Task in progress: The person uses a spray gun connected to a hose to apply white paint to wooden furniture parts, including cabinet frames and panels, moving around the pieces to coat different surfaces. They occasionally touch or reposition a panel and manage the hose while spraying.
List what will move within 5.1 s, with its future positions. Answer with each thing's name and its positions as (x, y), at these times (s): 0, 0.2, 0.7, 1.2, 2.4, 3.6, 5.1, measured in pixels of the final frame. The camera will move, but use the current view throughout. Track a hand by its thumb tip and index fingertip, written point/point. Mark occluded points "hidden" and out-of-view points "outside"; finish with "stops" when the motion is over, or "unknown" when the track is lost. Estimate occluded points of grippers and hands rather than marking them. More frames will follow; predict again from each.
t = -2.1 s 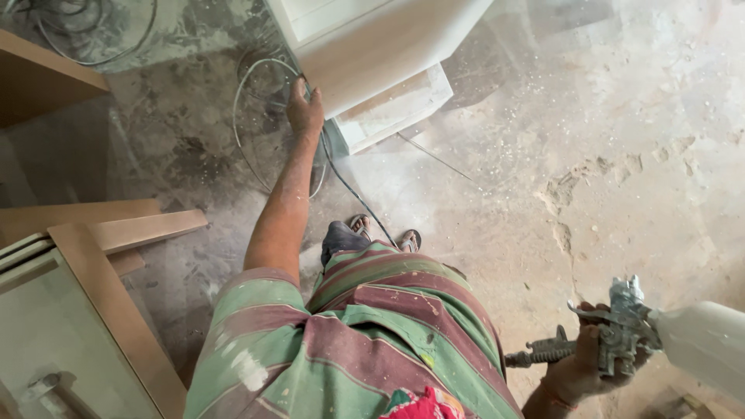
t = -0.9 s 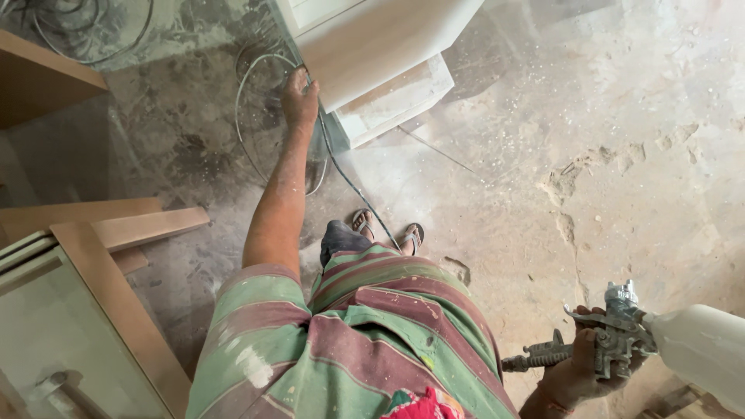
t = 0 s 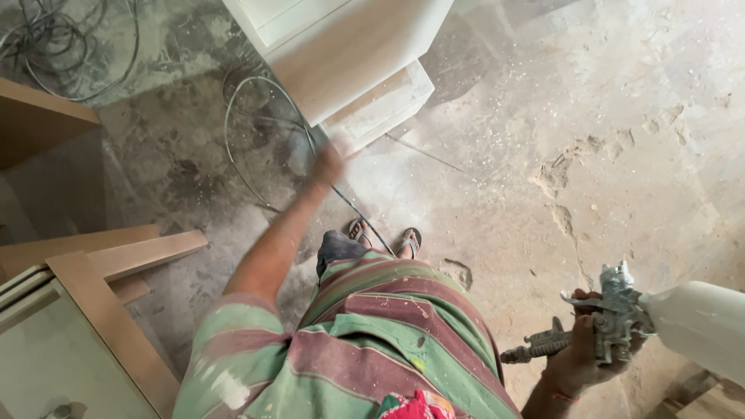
spray gun with white paint cup: (637, 314) (698, 307) outside outside (520, 265) (447, 260) (542, 328)
thin dark air hose: (354, 208) (353, 209) (388, 275) (460, 282) (337, 310) (310, 335) (330, 306)
left hand: (357, 140)/(353, 129) (420, 257)/(423, 256) (359, 283)/(339, 277) (441, 306)/(428, 308) (284, 358)/(282, 357) (272, 371)/(269, 372) (281, 354)/(280, 358)
right hand: (596, 320)/(636, 312) (654, 294)/(711, 296) outside outside (493, 291)/(497, 276) (425, 283)/(430, 271) (498, 325)/(508, 316)

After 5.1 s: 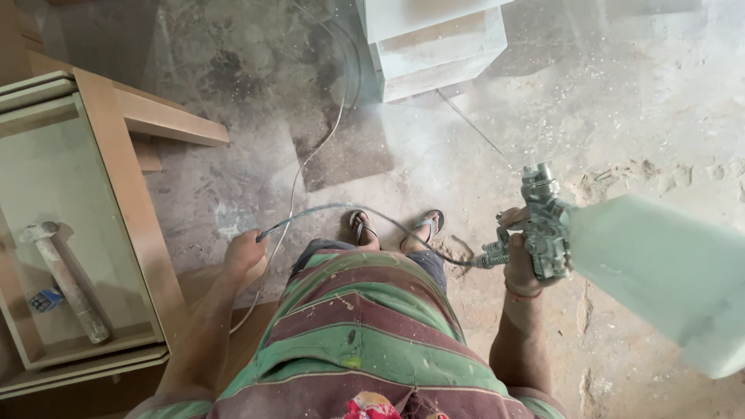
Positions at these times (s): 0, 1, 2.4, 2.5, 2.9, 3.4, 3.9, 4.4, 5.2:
spray gun with white paint cup: (568, 236) (578, 195) (583, 137) (616, 147) (620, 151) (607, 133) (613, 127) (660, 129) (626, 117)
thin dark air hose: (332, 206) (344, 207) (375, 222) (381, 216) (387, 207) (390, 212) (395, 203) (398, 198) (400, 205)
left hand: (270, 231)/(267, 237) (292, 231)/(288, 232) (333, 242)/(326, 249) (334, 237)/(328, 242) (338, 235)/(333, 239) (345, 234)/(339, 239) (346, 231)/(341, 239) (348, 222)/(341, 231) (354, 226)/(347, 232)
right hand: (516, 227)/(533, 215) (531, 204)/(545, 196) (547, 161)/(560, 148) (574, 173)/(589, 162) (574, 171)/(587, 160) (572, 156)/(586, 144) (577, 146)/(588, 137) (609, 150)/(623, 139) (588, 140)/(605, 126)

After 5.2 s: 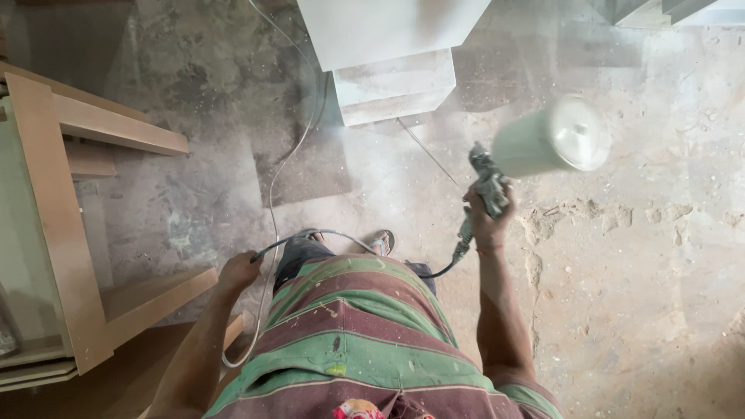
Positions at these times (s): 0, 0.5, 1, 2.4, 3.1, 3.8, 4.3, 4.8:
spray gun with white paint cup: (501, 166) (508, 166) (546, 192) (511, 163) (572, 192) (617, 216) (523, 164) (637, 201)
thin dark air hose: (319, 230) (325, 224) (333, 224) (338, 230) (351, 217) (359, 213) (343, 219) (362, 181)
left hand: (268, 249)/(262, 254) (270, 250)/(265, 257) (276, 247)/(270, 253) (281, 254)/(277, 259) (286, 243)/(281, 251) (294, 240)/(288, 246) (294, 233)/(291, 241) (305, 187)/(299, 197)
right hand: (470, 184)/(484, 173) (477, 183)/(485, 176) (506, 208)/(517, 200) (486, 179)/(499, 168) (530, 198)/(541, 196) (567, 219)/(580, 211) (495, 178)/(508, 168) (582, 202)/(591, 195)

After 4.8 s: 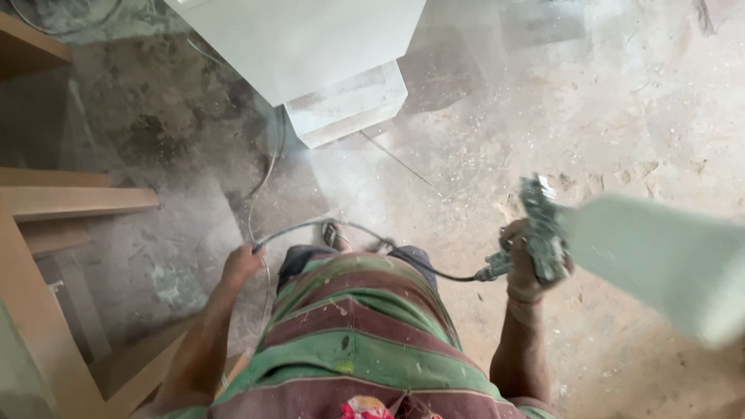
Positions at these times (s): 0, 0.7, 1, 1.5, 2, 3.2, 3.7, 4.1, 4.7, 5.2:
spray gun with white paint cup: (566, 233) (567, 131) (690, 152) (728, 180) (694, 171) (737, 159) (491, 237) (618, 238) (513, 231) (626, 242)
thin dark air hose: (326, 221) (419, 214) (435, 207) (427, 217) (433, 221) (389, 220) (322, 269) (324, 265) (318, 265) (339, 250)
left hand: (270, 241)/(266, 250) (388, 246)/(384, 256) (401, 243)/(394, 251) (398, 245)/(393, 252) (402, 242)/(396, 244) (357, 249)/(351, 253) (286, 293)/(285, 296) (291, 283)/(288, 286) (281, 297)/(282, 302) (297, 276)/(293, 283)
right hand: (518, 238)/(525, 231) (547, 153)/(552, 140) (647, 172)/(651, 169) (680, 203)/(688, 181) (655, 196)/(665, 179) (723, 179)/(712, 143) (467, 264)/(477, 243) (574, 247)/(581, 226) (470, 254)/(483, 234) (590, 259)/(586, 239)

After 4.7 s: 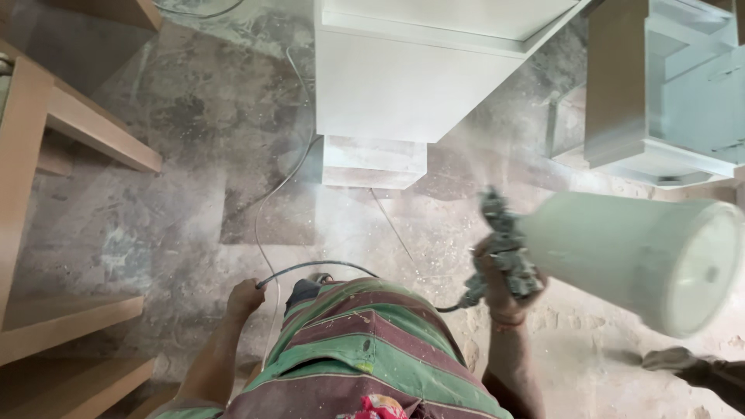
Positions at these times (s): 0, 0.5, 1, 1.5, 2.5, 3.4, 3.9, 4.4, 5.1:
spray gun with white paint cup: (530, 244) (612, 269) (502, 242) (703, 305) (683, 251) (495, 195) (583, 209) (484, 207) (637, 225)
thin dark air hose: (317, 262) (341, 256) (311, 272) (385, 260) (442, 284) (331, 278) (329, 243) (306, 282) (326, 316)
left hand: (272, 276)/(267, 283) (296, 262)/(287, 268) (268, 285)/(261, 294) (344, 263)/(334, 270) (420, 291)/(410, 298) (300, 301)/(295, 307) (280, 281)/(277, 291) (283, 292)/(277, 301) (316, 333)/(303, 340)
right hand: (489, 257)/(506, 242) (583, 280)/(584, 261) (468, 263)/(479, 240) (688, 310)/(680, 282) (657, 270)/(663, 261) (475, 229)/(479, 208) (514, 217)/(541, 196) (458, 235)/(467, 216) (600, 242)/(618, 219)

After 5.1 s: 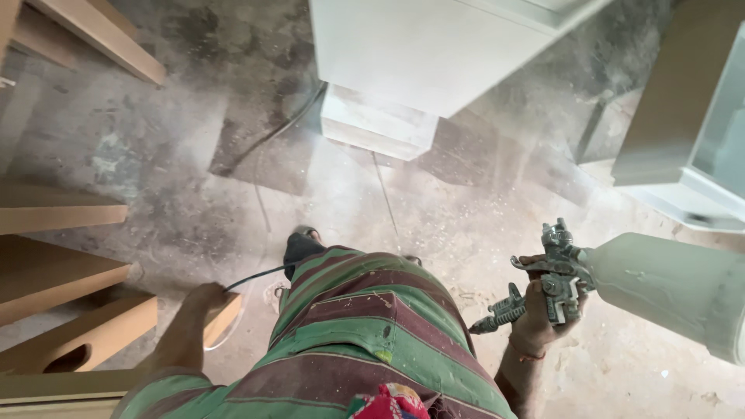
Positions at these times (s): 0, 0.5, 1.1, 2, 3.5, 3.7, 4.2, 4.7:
spray gun with white paint cup: (585, 274) outside outside (729, 126) outside outside outside outside
thin dark air hose: (262, 274) (422, 257) (499, 238) (613, 301) (617, 202) (707, 174) (604, 207) (551, 222)
left hand: (245, 289)/(233, 291) (387, 285)/(383, 302) (485, 257)/(476, 268) (644, 345)/(650, 359) (640, 249)/(623, 253) (626, 242)/(609, 245) (542, 242)/(531, 245) (451, 245)/(442, 249)
right hand: (536, 281)/(569, 260) (706, 310)/(726, 288) outside (717, 150)/(720, 143) outside outside outside outside

